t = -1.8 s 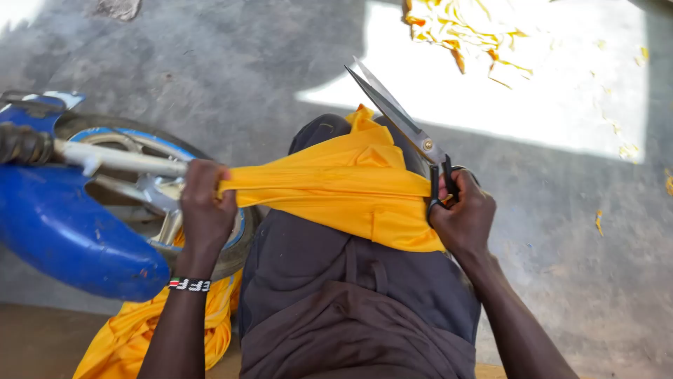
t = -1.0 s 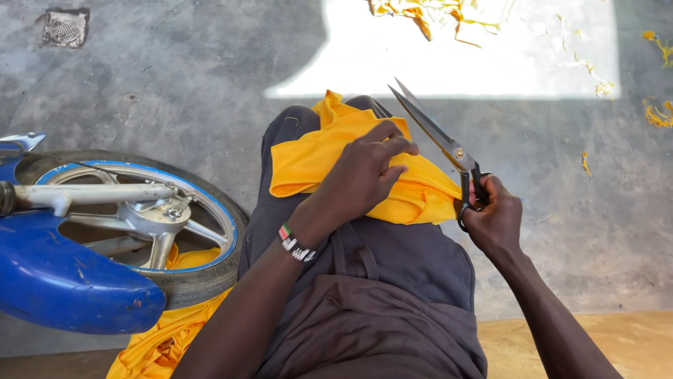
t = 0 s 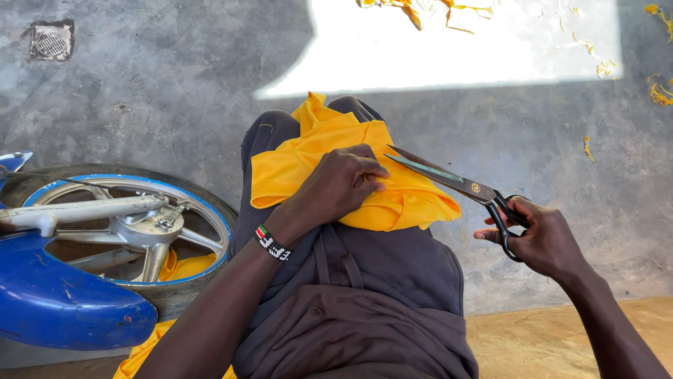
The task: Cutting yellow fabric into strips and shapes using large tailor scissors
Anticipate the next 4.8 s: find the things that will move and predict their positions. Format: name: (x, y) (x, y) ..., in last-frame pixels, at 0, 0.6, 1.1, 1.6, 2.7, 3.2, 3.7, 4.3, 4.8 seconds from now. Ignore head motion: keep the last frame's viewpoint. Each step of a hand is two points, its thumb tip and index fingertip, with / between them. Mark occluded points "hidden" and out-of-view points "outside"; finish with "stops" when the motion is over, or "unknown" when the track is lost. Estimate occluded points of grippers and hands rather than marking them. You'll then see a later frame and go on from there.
large black-handled tailor scissors: (473, 188) (472, 184) (463, 182) (469, 186) (410, 135) (352, 111) outside (332, 109) (326, 119)
yellow fabric garment: (352, 166) (345, 168) (341, 170) (341, 168) (341, 167) (331, 166) (471, 165) (266, 159) (257, 156)
left hand: (384, 184)/(389, 176) (357, 175)/(361, 176) (354, 170)/(355, 173) (348, 181)/(347, 174) (222, 135)/(164, 93) (265, 167)/(266, 153) (366, 96)/(370, 91) (158, 130)/(136, 117) (316, 161)/(310, 160)
right hand: (480, 238)/(503, 230) (499, 232)/(535, 217) (491, 220)/(529, 205) (497, 229)/(544, 215) (419, 195)/(449, 180) (387, 161)/(388, 149) (650, 186)/outside (327, 172)/(349, 163) (328, 185)/(346, 174)

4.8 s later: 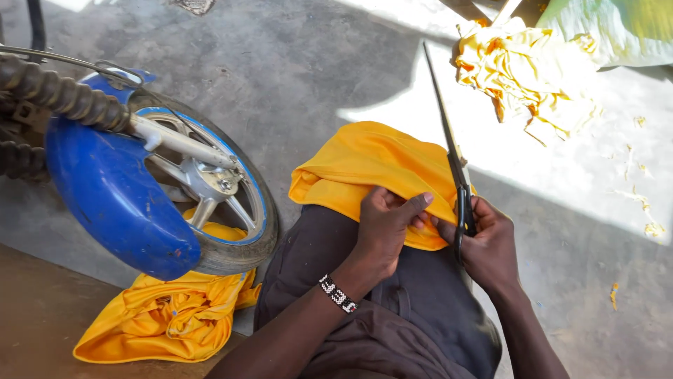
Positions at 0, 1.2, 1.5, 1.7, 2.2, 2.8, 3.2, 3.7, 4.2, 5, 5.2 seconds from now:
large black-handled tailor scissors: (459, 168) (468, 224) (457, 227) (452, 224) (447, 219) (435, 216) (429, 209) (434, 212) stops
yellow fabric garment: (379, 171) (390, 161) (390, 163) (388, 163) (385, 161) (385, 163) (380, 164) (379, 166) (378, 164) (381, 169) (380, 169)
left hand: (430, 198)/(417, 194) (418, 203)/(368, 142) (421, 213)/(381, 149) (419, 213)/(374, 147) (413, 206)/(375, 145) (396, 199)/(379, 164) (402, 203)/(376, 162) (380, 184)/(369, 159) (394, 188)/(380, 160) (380, 187)/(374, 161) (382, 190)/(367, 153)
right hand: (432, 222)/(452, 219) (472, 287)/(509, 272) (458, 289)/(498, 275) (453, 288)/(497, 271) (450, 282)/(481, 271) (436, 283)/(467, 261) (427, 275)/(473, 257) (430, 274)/(475, 262) (430, 269)/(461, 260) (428, 270)/(478, 261) (422, 280)/(466, 260)

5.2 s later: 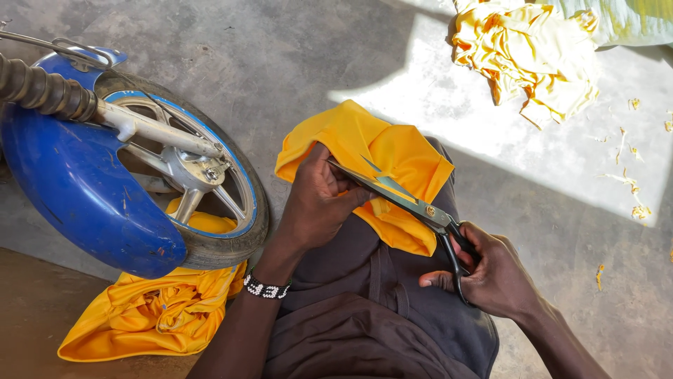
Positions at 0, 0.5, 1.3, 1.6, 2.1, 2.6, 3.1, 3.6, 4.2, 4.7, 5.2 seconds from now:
large black-handled tailor scissors: (428, 212) (428, 209) (424, 215) (417, 206) (413, 209) (410, 205) (419, 214) (423, 221) (427, 215) stops
left hand: (378, 189)/(361, 148) (378, 189)/(368, 156) (365, 185)/(355, 157) (376, 196)/(358, 163) (370, 193)/(367, 160) (385, 208)/(368, 164) (358, 182)/(351, 154) (364, 189)/(349, 150) (361, 181)/(344, 133) (369, 184)/(356, 136) (371, 187)/(358, 133)
right hand: (419, 280)/(465, 259) (422, 271)/(466, 263) (415, 283)/(460, 264) (410, 270)/(460, 259) (403, 279)/(453, 258) (401, 275)/(452, 256) (410, 283)/(459, 268) (411, 288)/(467, 276) (419, 286)/(466, 271) (415, 285)/(465, 271) (414, 284)/(460, 267)

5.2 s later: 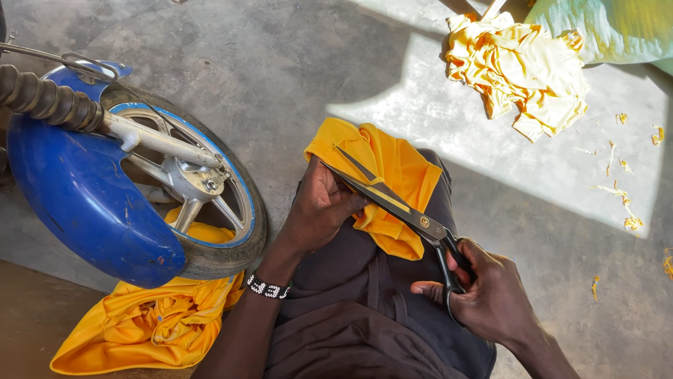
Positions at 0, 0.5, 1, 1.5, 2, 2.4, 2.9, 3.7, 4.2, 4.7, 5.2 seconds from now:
large black-handled tailor scissors: (423, 222) (424, 221) (426, 222) (423, 221) (424, 222) (421, 225) (422, 228) (422, 217) (429, 216) (432, 210) (486, 169)
yellow fabric garment: (383, 177) (383, 181) (385, 181) (386, 180) (387, 180) (386, 183) (384, 183) (390, 186) (390, 187) (393, 189) (416, 191)
left hand: (370, 195)/(357, 145) (373, 198)/(365, 164) (377, 202)/(363, 163) (379, 202)/(366, 172) (371, 192)/(367, 161) (379, 204)/(371, 171) (381, 215)/(372, 180) (396, 219)/(384, 186) (400, 218)/(384, 187) (408, 223)/(398, 188) (438, 248)/(465, 197)
right hand: (412, 291)/(456, 274) (414, 292)/(463, 275) (418, 292)/(468, 274) (417, 288)/(462, 276) (413, 288)/(460, 274) (418, 287)/(461, 281) (417, 298)/(465, 283) (413, 286)/(461, 272) (423, 278)/(469, 275) (425, 277)/(475, 270) (444, 227)/(470, 231)

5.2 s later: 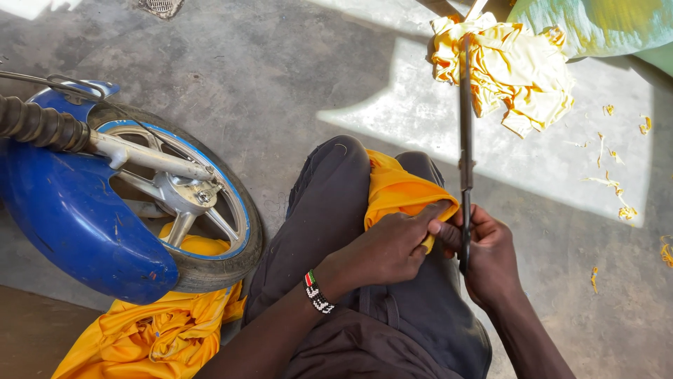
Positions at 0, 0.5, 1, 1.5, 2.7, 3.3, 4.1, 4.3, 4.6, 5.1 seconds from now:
large black-handled tailor scissors: (466, 168) (603, 186) outside (629, 291) (388, 129) (378, 150) (425, 170) (427, 175) (436, 211) (443, 205)
yellow fabric garment: (400, 194) (430, 211) (492, 236) (495, 232) (389, 177) (390, 193) (382, 202) (384, 201) (389, 214) (394, 212)
left hand: (423, 249)/(448, 196) (400, 228)/(397, 205) (412, 214)/(402, 162) (448, 203)/(434, 174) (338, 174)/(340, 166) (336, 172)/(342, 168) (338, 189)/(338, 185) (336, 194)/(335, 192) (349, 218)/(346, 218) (347, 193)/(349, 198)
right hand: (428, 227)/(455, 230) (529, 248)/(549, 239) (637, 319)/(670, 328) (584, 334)/(596, 327) (390, 175)/(407, 179) (395, 203)/(407, 192) (417, 223)/(448, 214) (415, 233)/(444, 226) (432, 270)/(464, 270) (456, 263)/(488, 247)

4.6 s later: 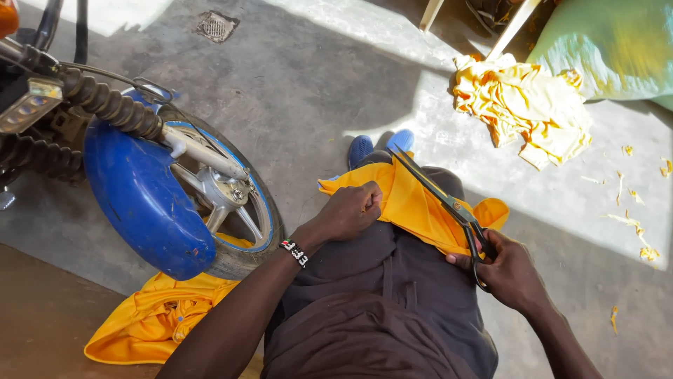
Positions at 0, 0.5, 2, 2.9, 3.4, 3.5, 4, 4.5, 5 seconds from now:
large black-handled tailor scissors: (454, 205) (461, 204) (469, 212) (440, 189) (520, 218) (541, 225) outside (438, 174) (424, 184)
yellow fabric garment: (412, 205) (416, 206) (426, 190) (398, 192) (533, 218) (558, 216) (623, 257) (482, 231) (460, 218)
left hand: (376, 207)/(373, 207) (375, 186)/(376, 192) (384, 172)/(384, 174) (355, 188)/(341, 178) (491, 151)/(481, 149) (536, 155)/(525, 153) (595, 195)/(583, 202) (371, 192)/(371, 190) (377, 192)/(383, 169)
right hand: (448, 258)/(477, 259) (470, 256)/(500, 244) (484, 264)/(533, 252) (452, 238)/(462, 225) (581, 245)/(601, 240) unknown

